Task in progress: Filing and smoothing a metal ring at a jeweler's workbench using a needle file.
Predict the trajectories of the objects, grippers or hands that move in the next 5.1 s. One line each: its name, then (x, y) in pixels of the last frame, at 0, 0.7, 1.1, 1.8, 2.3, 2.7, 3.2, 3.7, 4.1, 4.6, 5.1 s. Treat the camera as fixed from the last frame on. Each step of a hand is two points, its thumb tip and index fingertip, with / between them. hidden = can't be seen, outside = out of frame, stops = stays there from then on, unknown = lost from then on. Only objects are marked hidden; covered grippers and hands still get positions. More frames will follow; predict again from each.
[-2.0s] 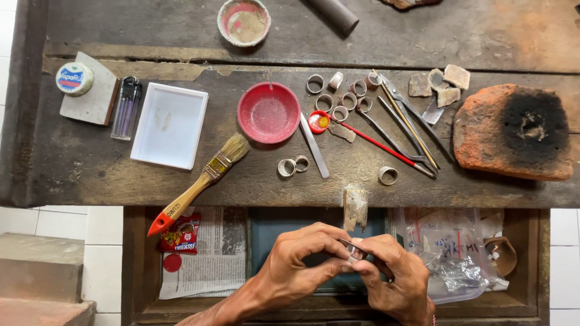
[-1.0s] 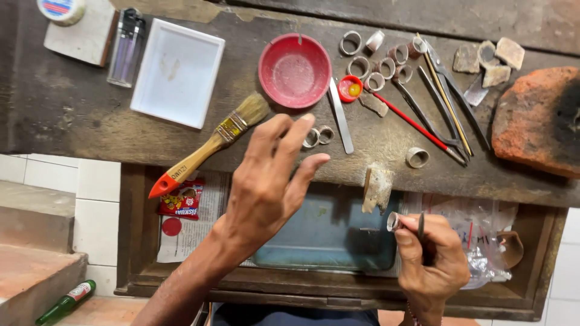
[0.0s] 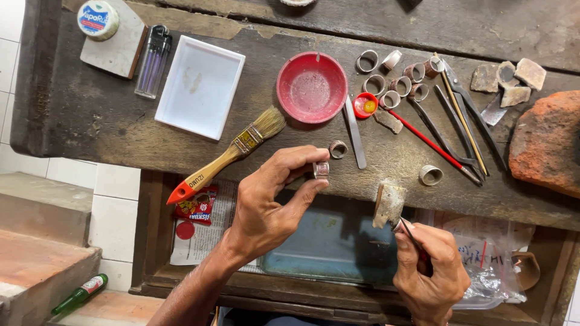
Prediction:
patterned silver ring: (398, 227) (405, 241) (388, 250) (383, 245) (381, 246) (381, 246) (378, 244) stops
metal needle file: (411, 236) (427, 247) (410, 251) (404, 247) (399, 244) (399, 245) (394, 242) (388, 239) (389, 241) (397, 249) (394, 250)
left hand: (324, 183)/(321, 156) (370, 236)/(367, 213) (393, 269)/(400, 237) (379, 259)/(387, 231) (379, 259)/(386, 234) (378, 263)/(386, 234) (377, 259)/(383, 232) (378, 258)/(381, 232) (375, 256)/(380, 231) (372, 256)/(384, 234) (370, 254)/(383, 232)
right hand: (401, 236)/(412, 233) (412, 252)/(419, 244) (397, 261)/(403, 249) (394, 258)/(398, 244) (390, 257)/(394, 242) (391, 257)/(394, 241) (388, 255)/(391, 240) (387, 255)/(389, 241) (387, 255)/(391, 241) (384, 257)/(396, 247) (381, 257)/(396, 247)

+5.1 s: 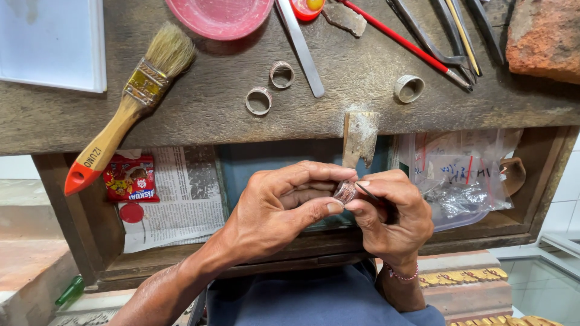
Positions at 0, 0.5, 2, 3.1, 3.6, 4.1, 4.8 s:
patterned silver ring: (345, 191) (343, 190) (342, 192) (339, 190) (334, 190) stops
metal needle file: (368, 194) (365, 191) (358, 186) (357, 192) (353, 194) (349, 196) (349, 186)
left hand: (338, 207)/(351, 178) (337, 207)/(346, 176) (336, 203)/(338, 177) (329, 203)/(339, 179) (325, 198)/(335, 179) (322, 199)/(332, 179) (329, 205)/(336, 176)
right hand: (355, 204)/(370, 190) (353, 204)/(368, 189) (356, 200)/(364, 185) (347, 202)/(363, 192) (342, 201)/(356, 191) (339, 202)/(350, 191) (346, 201)/(354, 186)

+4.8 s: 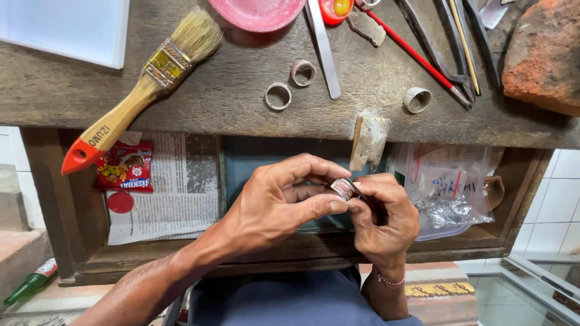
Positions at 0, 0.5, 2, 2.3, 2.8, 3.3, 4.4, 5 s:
patterned silver ring: (343, 189) (346, 178) (346, 176) (348, 177) (392, 227) (345, 178) stops
metal needle file: (356, 189) (370, 173) (361, 178) (362, 181) (402, 224) (356, 173) (362, 174) (354, 182)
left hand: (341, 204)/(347, 177) (347, 191)/(343, 176) (349, 196)/(348, 164) (351, 196)/(351, 171) (394, 243)/(397, 222) (348, 198)/(350, 171) (344, 185)/(348, 179) (344, 180)/(348, 174)
right hand: (353, 203)/(360, 189) (379, 192)/(383, 182) (371, 198)/(369, 180) (384, 197)/(375, 188) (410, 255)/(410, 236) (370, 207)/(368, 184) (376, 202)/(379, 187) (381, 205)/(370, 192)

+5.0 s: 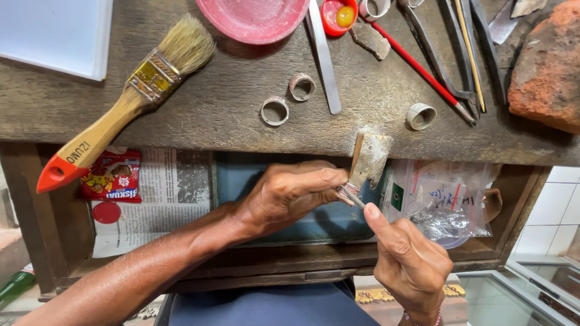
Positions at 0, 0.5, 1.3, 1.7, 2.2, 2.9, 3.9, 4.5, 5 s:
metal needle file: (354, 197) (350, 180) (343, 183) (361, 200) (368, 195) (363, 197) (370, 185) (342, 179) (361, 201)
right hand: (382, 222)/(371, 209) (381, 207)/(369, 195) (396, 206)/(361, 195) (393, 224)/(379, 211) (396, 220)/(385, 207) (398, 224)/(383, 209) (397, 211)/(390, 199) (392, 204)/(364, 192) (391, 224)/(382, 212)

